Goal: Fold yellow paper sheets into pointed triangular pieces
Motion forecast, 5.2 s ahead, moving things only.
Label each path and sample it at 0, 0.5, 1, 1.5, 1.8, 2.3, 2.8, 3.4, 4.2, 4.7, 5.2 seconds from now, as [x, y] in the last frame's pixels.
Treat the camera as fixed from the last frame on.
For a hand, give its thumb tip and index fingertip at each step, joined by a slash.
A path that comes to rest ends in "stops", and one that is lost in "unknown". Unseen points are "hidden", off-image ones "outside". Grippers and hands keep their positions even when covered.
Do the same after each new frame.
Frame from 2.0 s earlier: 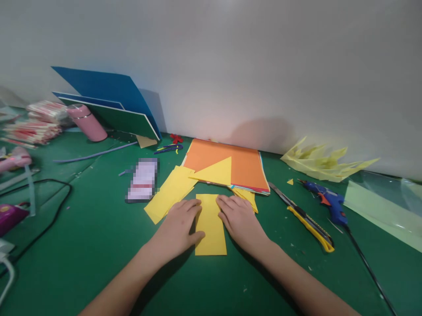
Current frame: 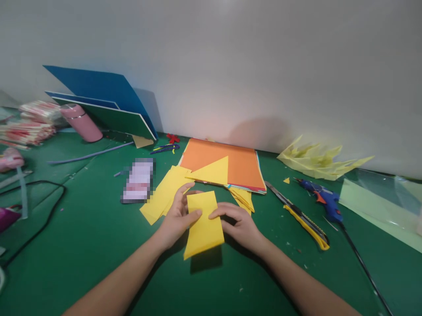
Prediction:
yellow square paper sheet: [204, 224] [206, 213] [209, 220] [209, 225] [209, 226] [210, 223] [210, 226] [209, 222] [211, 222] [209, 222] [207, 221]
left hand: [203, 209]/[193, 184] [206, 210]/[209, 203] [205, 210]/[204, 212] [207, 214]/[206, 205] [208, 211]/[201, 212] [207, 210]/[201, 209] [208, 211]/[201, 213] [204, 206]/[197, 212] [203, 210]/[201, 212] [205, 208]/[196, 215] [204, 204]/[193, 211]
right hand: [214, 219]/[210, 220] [219, 213]/[218, 213] [219, 211]/[224, 213] [216, 211]/[217, 215] [216, 213]/[218, 216] [219, 209]/[222, 214] [218, 212]/[220, 215] [221, 207]/[221, 212] [222, 205]/[223, 210] [221, 205]/[223, 212] [216, 207]/[221, 214]

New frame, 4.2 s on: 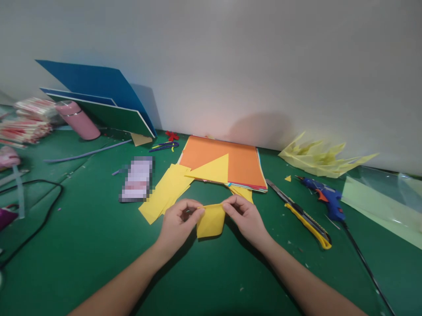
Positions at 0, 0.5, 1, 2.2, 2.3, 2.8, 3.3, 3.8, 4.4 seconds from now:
yellow square paper sheet: [211, 221] [209, 222] [207, 220] [203, 209] [204, 210] [206, 208] [211, 207] [219, 217] [215, 231]
left hand: [203, 210]/[201, 212] [205, 208]/[196, 214] [204, 204]/[193, 210] [194, 197]/[186, 203] [197, 198]/[188, 198] [199, 203]/[194, 196] [203, 210]/[194, 188] [206, 216]/[210, 219] [201, 218]/[210, 211]
right hand: [222, 204]/[224, 209] [221, 204]/[223, 211] [217, 206]/[221, 213] [215, 210]/[216, 203] [217, 208]/[219, 204] [210, 222]/[212, 205] [228, 207]/[215, 208] [228, 200]/[235, 212] [221, 211]/[232, 220]

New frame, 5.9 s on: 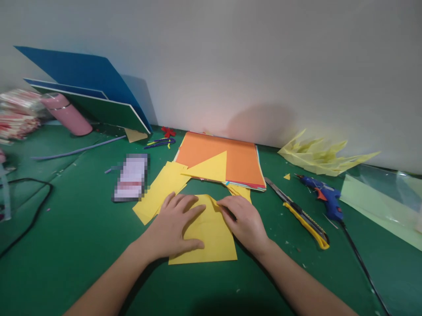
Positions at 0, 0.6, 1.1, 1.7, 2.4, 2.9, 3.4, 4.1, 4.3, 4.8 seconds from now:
left hand: [204, 246]/[208, 209] [202, 245]/[202, 208] [203, 246]/[204, 207] [203, 246]/[203, 210] [203, 246]/[202, 211] [202, 247]/[199, 216] [201, 246]/[199, 217] [202, 245]/[204, 205] [202, 246]/[204, 206] [195, 215]/[203, 211]
right hand: [222, 207]/[216, 207] [211, 222]/[205, 224] [208, 225]/[201, 223] stops

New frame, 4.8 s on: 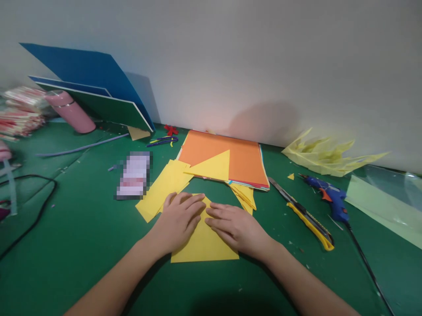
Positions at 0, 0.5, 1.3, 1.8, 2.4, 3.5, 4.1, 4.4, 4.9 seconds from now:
left hand: [198, 213]/[206, 209] [201, 214]/[204, 215] [202, 215]/[203, 218] [200, 211]/[204, 212] [192, 204]/[189, 189] [196, 214]/[203, 221] [204, 218]/[202, 220] [199, 216]/[202, 221] [203, 217]/[207, 220]
right hand: [213, 225]/[204, 224] [210, 219]/[207, 225] [220, 220]/[229, 233] [216, 214]/[205, 198] [208, 214]/[206, 200] [205, 219]/[204, 200] stops

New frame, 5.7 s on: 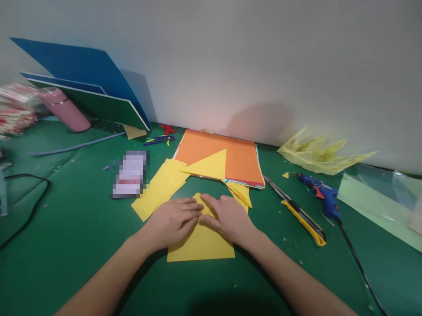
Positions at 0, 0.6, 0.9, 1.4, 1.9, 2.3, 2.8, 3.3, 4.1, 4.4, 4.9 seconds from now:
left hand: [198, 217]/[204, 217] [200, 219]/[205, 223] [198, 218]/[205, 222] [195, 216]/[196, 220] [201, 221]/[201, 225] [203, 223]/[202, 225] [196, 222]/[203, 224] [197, 221]/[204, 225] [192, 211]/[201, 211] [191, 211]/[199, 208] [189, 213]/[194, 218]
right hand: [196, 217]/[201, 197] [196, 217]/[201, 198] [205, 213]/[203, 206] [209, 216]/[199, 213] [211, 220]/[200, 214] [209, 221]/[202, 222] [208, 224]/[202, 226] [210, 226]/[200, 226] stops

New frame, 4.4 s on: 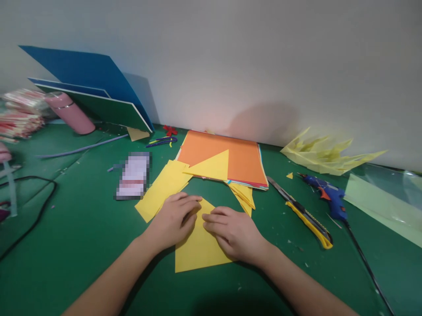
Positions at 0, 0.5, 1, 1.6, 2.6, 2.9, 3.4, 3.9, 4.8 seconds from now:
left hand: [194, 212]/[202, 209] [192, 214]/[197, 219] [183, 217]/[183, 225] [190, 209]/[192, 214] [192, 210]/[204, 211] [192, 211]/[200, 217] [201, 215]/[205, 211] stops
right hand: [214, 229]/[202, 229] [213, 228]/[203, 228] [214, 229]/[202, 229] [214, 228]/[203, 229] [220, 207]/[214, 201] [222, 204]/[214, 195] [219, 208]/[212, 210] [217, 212]/[211, 215] [216, 215]/[210, 217]

